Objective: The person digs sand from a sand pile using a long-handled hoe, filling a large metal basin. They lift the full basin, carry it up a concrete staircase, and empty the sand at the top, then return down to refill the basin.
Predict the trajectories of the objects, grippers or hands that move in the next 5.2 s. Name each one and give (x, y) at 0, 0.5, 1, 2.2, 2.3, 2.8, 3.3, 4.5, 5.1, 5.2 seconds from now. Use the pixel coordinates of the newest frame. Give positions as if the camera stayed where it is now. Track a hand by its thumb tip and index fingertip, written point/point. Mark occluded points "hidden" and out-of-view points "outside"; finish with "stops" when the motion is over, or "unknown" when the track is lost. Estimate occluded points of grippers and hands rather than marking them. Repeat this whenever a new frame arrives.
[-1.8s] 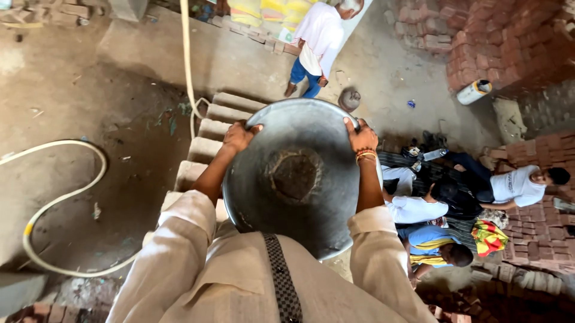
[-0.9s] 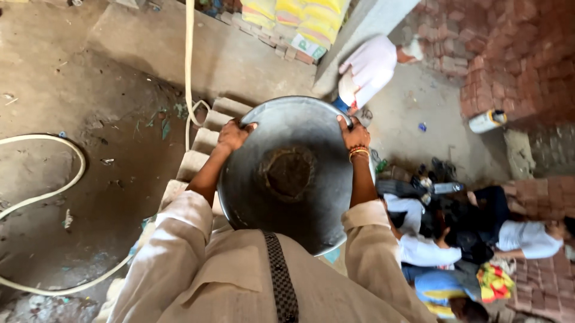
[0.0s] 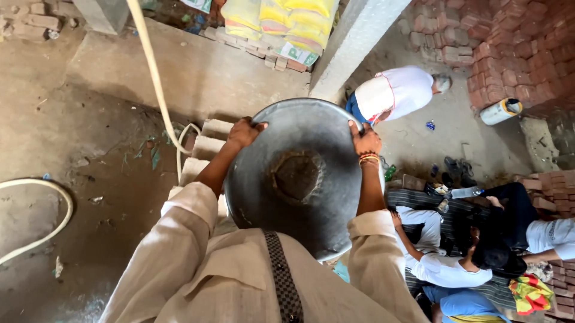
large grey metal basin: (299, 177) (291, 151) (283, 113) (287, 88) (285, 82) (265, 67) (262, 60) (200, 36) (142, 18) (135, 17)
left hand: (266, 124)/(251, 122) (254, 109)/(242, 114) (251, 77)/(241, 82) (260, 57)/(251, 62) (255, 55)/(247, 59) (232, 48)/(226, 54) (233, 39)/(225, 45) (167, 36)/(165, 45) (106, 21)/(105, 32) (100, 21)/(99, 32)
right hand: (350, 122)/(362, 125) (325, 93)/(338, 93) (316, 63)/(326, 66) (314, 46)/(323, 53) (307, 39)/(317, 43) (275, 23)/(284, 27) (271, 21)/(279, 23) outside outside outside

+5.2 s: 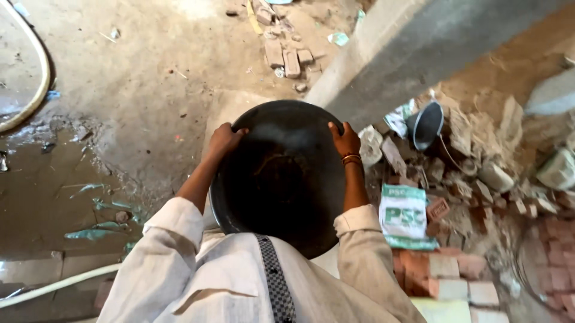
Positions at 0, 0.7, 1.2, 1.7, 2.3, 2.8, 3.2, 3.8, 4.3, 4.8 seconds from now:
large grey metal basin: (283, 178) (283, 119) (278, 84) (287, 61) (337, 49) (354, 38) (363, 32) (377, 72) (393, 84) (430, 79)
left hand: (247, 130)/(232, 131) (245, 31)/(233, 36) outside outside outside outside outside outside (425, 21)/(419, 23) (460, 5)/(458, 10)
right hand: (329, 123)/(340, 130) (321, 31)/(334, 40) outside outside outside outside outside (443, 42)/(443, 53) (442, 57)/(437, 65) (464, 56)/(463, 63)

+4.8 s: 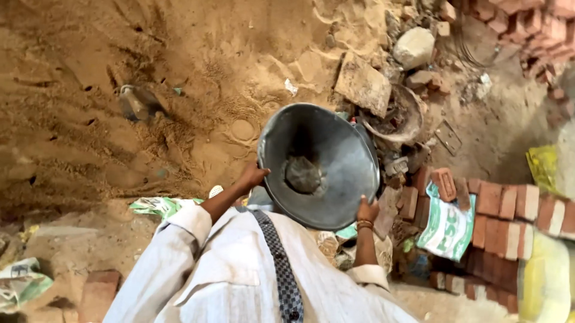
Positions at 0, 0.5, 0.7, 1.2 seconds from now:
large grey metal basin: (314, 168) (285, 120) (266, 117) (266, 117)
left hand: (269, 171)/(268, 164) (250, 125)/(232, 121) (223, 143)/(208, 145) (152, 154)/(155, 169)
right hand: (364, 195)/(372, 197) (334, 144)/(343, 141) (310, 150)/(320, 143) (285, 124)/(287, 123)

